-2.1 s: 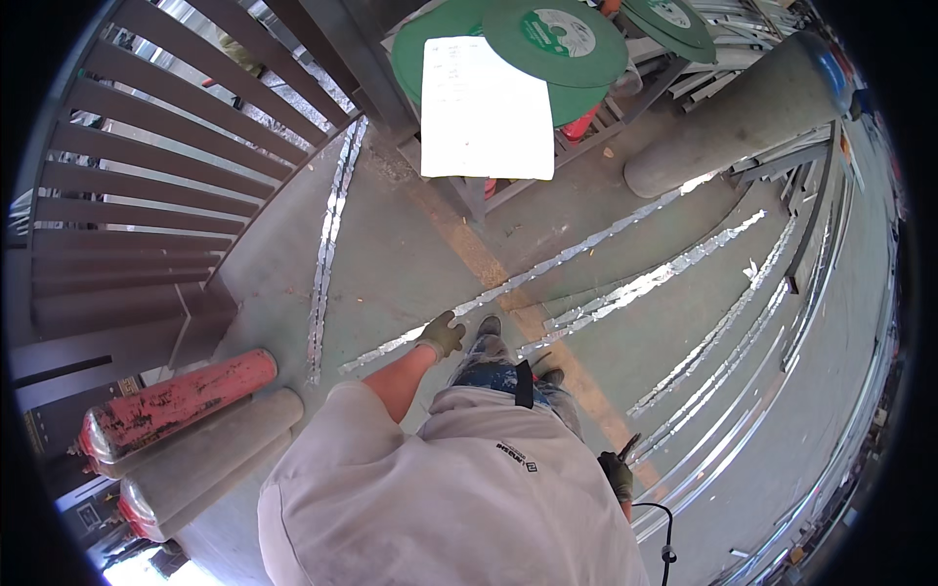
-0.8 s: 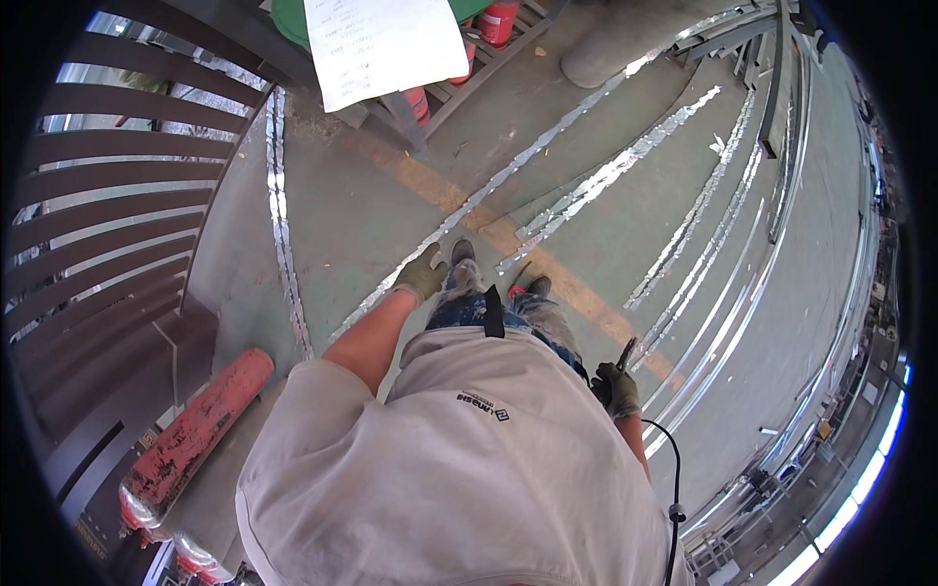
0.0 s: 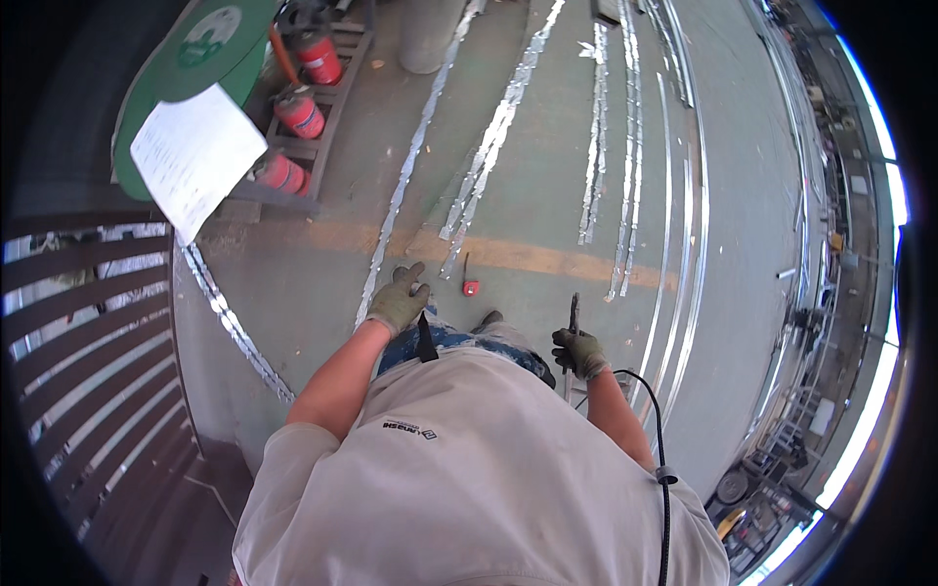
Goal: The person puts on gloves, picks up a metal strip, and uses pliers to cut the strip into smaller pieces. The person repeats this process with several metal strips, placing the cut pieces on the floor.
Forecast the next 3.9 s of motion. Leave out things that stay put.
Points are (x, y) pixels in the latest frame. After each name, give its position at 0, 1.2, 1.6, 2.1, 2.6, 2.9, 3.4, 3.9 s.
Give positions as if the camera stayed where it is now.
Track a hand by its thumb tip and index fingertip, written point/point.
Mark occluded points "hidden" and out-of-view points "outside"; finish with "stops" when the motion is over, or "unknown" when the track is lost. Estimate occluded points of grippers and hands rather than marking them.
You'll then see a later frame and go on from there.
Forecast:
metal pliers: (573, 316) (602, 386) (583, 409) (600, 402) (645, 365) (629, 381) (620, 383) (617, 397)
left hand: (425, 290)/(418, 267) (470, 297)/(451, 275) (510, 276)/(494, 256) (524, 263)/(508, 247) (570, 220)/(557, 204) (605, 197)/(591, 183) (595, 207)/(583, 196) (620, 226)/(611, 216)
right hand: (558, 331)/(557, 336) (590, 387)/(584, 388) (571, 406)/(566, 407) (589, 399)/(584, 400) (638, 368)/(630, 370) (620, 376)/(614, 376) (616, 373)/(608, 373) (615, 386)/(608, 386)

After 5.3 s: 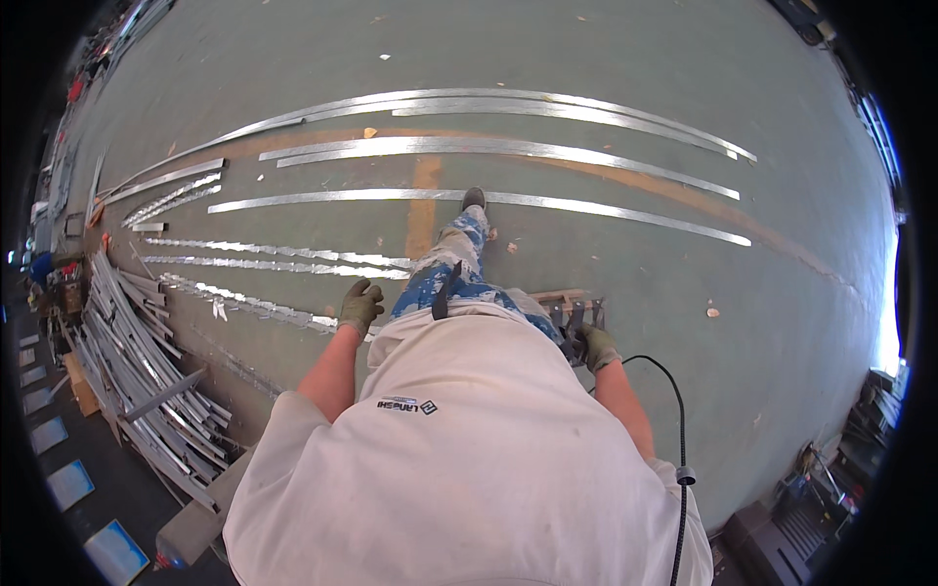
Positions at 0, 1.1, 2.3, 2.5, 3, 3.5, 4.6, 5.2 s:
metal pliers: (577, 325) (577, 321) (627, 229) (622, 203) (586, 172) (591, 190) (519, 246) (517, 300)
left hand: (376, 291)/(368, 282) (388, 284)/(379, 275) (408, 235)/(400, 237) (413, 215)/(403, 217) (435, 291)/(421, 297) (503, 319)/(486, 328) (539, 325)/(519, 331) (552, 325)/(538, 320)
right hand: (578, 324)/(575, 328) (574, 328)/(572, 328) (612, 248)/(612, 252) (610, 221)/(611, 228) (588, 192)/(592, 200) (610, 202)/(616, 201) (540, 239)/(535, 236) (541, 278)/(530, 273)

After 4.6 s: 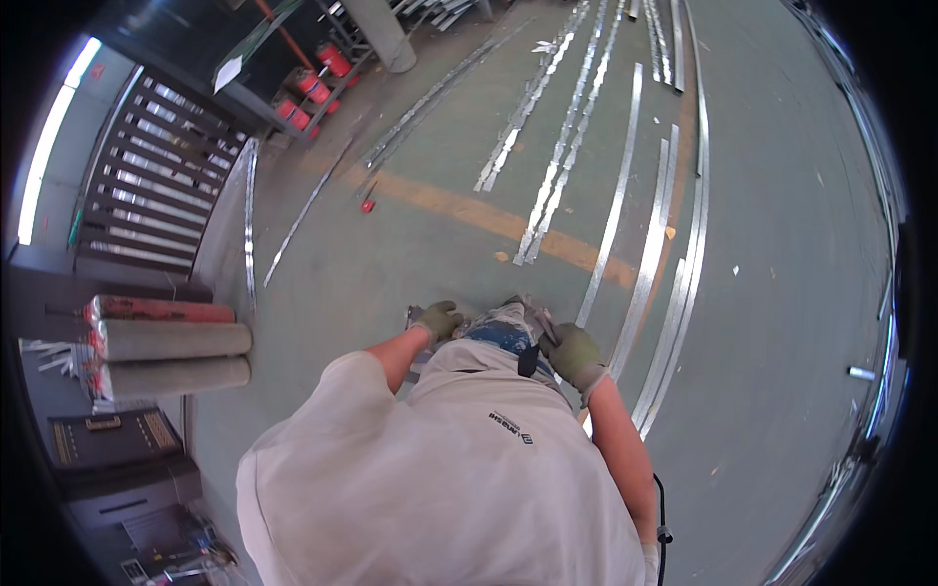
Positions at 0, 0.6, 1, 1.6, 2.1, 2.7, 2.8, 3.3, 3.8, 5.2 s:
metal pliers: (542, 321) (501, 299) (469, 285) (399, 330) (480, 308) (583, 438) (569, 457) (507, 409) (519, 425) (530, 497)
small folding stool with strap seat: (416, 324) (416, 324) (416, 324) (416, 324) (416, 324) (416, 324) (416, 324) (416, 324) (439, 353) (468, 381)
left hand: (459, 326)/(459, 307) (455, 337)/(463, 326) (460, 333)/(465, 327) (459, 329)/(459, 321) (448, 309)/(449, 294) (507, 267)/(505, 255) (528, 263)/(526, 252) (527, 329)/(532, 320) (423, 368)/(431, 370) (502, 392)/(515, 392)
right hand: (543, 341)/(546, 339) (514, 324)/(520, 319) (484, 314)/(488, 306) (447, 348)/(446, 331) (507, 343)/(499, 330) (561, 439)/(556, 443) (552, 448)/(544, 451) (493, 402)/(484, 403) (511, 416)/(506, 410) (532, 485)/(536, 481)

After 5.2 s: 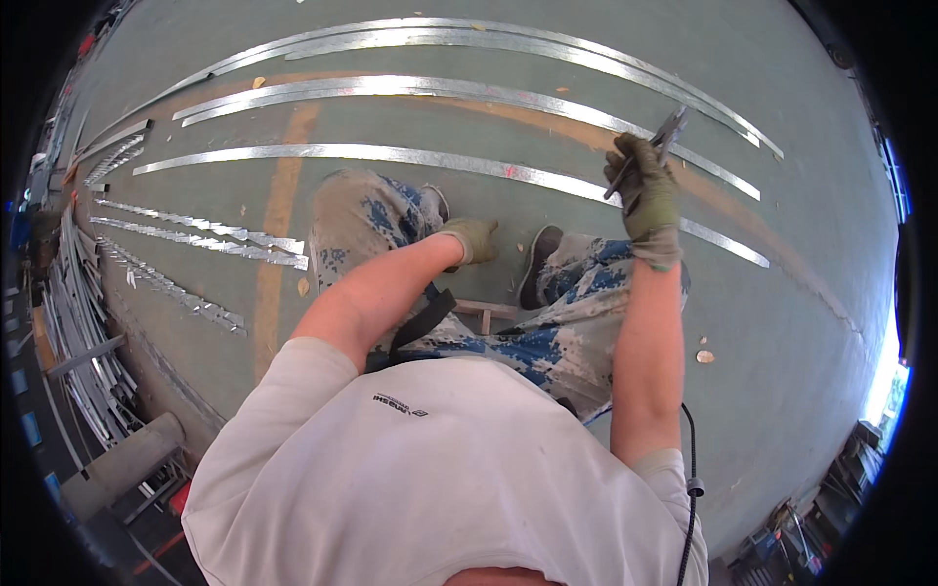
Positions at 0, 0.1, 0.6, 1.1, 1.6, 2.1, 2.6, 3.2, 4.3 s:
metal pliers: (663, 141) (681, 127) (674, 150) (672, 139) (668, 141) (680, 169) (696, 227) (664, 203) (699, 224)
long flat shiny metal strip: (469, 164) (469, 164) (483, 177) (499, 186) (497, 188) (489, 155) (424, 97) (376, 134) (275, 171)
left hand: (490, 250)/(490, 228) (490, 243)/(489, 223) (499, 203)/(503, 180) (506, 192)/(513, 180) (502, 201)/(514, 187) (508, 173)/(523, 162) (482, 125)/(507, 107) (429, 177)/(460, 152) (303, 171)/(310, 161)
right hand: (638, 141)/(628, 139) (655, 143)/(643, 139) (653, 162)/(638, 167) (654, 156)/(634, 162) (650, 157)/(632, 165) (666, 174)/(651, 176) (687, 213)/(672, 207) (667, 208)/(664, 191) (710, 240)/(715, 203)

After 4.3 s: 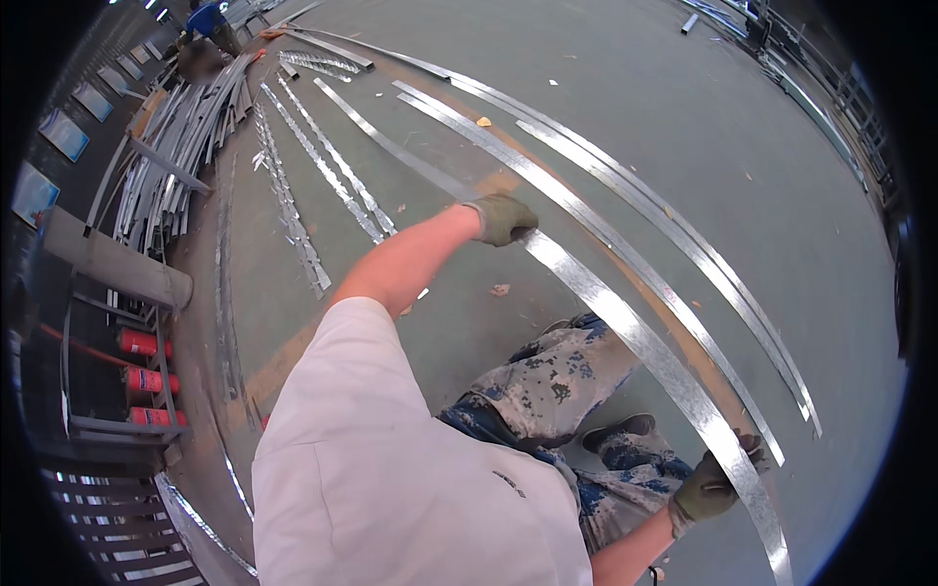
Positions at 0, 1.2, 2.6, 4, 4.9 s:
metal pliers: (744, 457) (721, 409) (711, 516) (689, 470) (723, 515)
long flat shiny metal strip: (506, 221) (503, 261) (617, 339) (555, 294) (673, 383)
left hand: (508, 234)/(519, 232) (581, 348)/(583, 367) (551, 272)/(563, 271) (536, 272)/(542, 277) (683, 422)/(704, 430)
right hand: (745, 471)/(762, 447) (714, 419)/(710, 377) (755, 510)/(759, 483) (725, 459)/(721, 448) (703, 513)/(695, 497)

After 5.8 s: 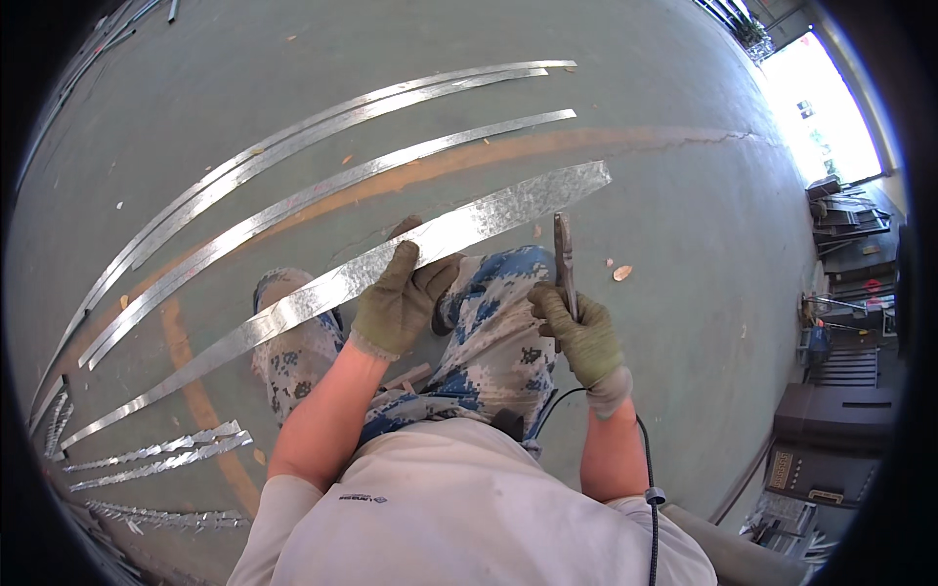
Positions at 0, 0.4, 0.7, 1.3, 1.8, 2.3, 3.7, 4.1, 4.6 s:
metal pliers: (564, 261) (562, 263) (563, 263) (562, 253) (565, 251) (563, 254) (547, 259) (537, 274) (532, 276)
long flat shiny metal strip: (366, 268) (366, 270) (366, 270) (367, 269) (369, 269) (371, 268) (363, 269) (353, 278) (350, 280)
right hand: (545, 295)/(533, 298) (545, 297)/(536, 301) (550, 295)/(542, 302) (551, 288)/(552, 309) (560, 281)/(562, 286) (558, 285)/(555, 293) (548, 304)/(519, 308) (534, 309)/(513, 304) (530, 310)/(525, 299)

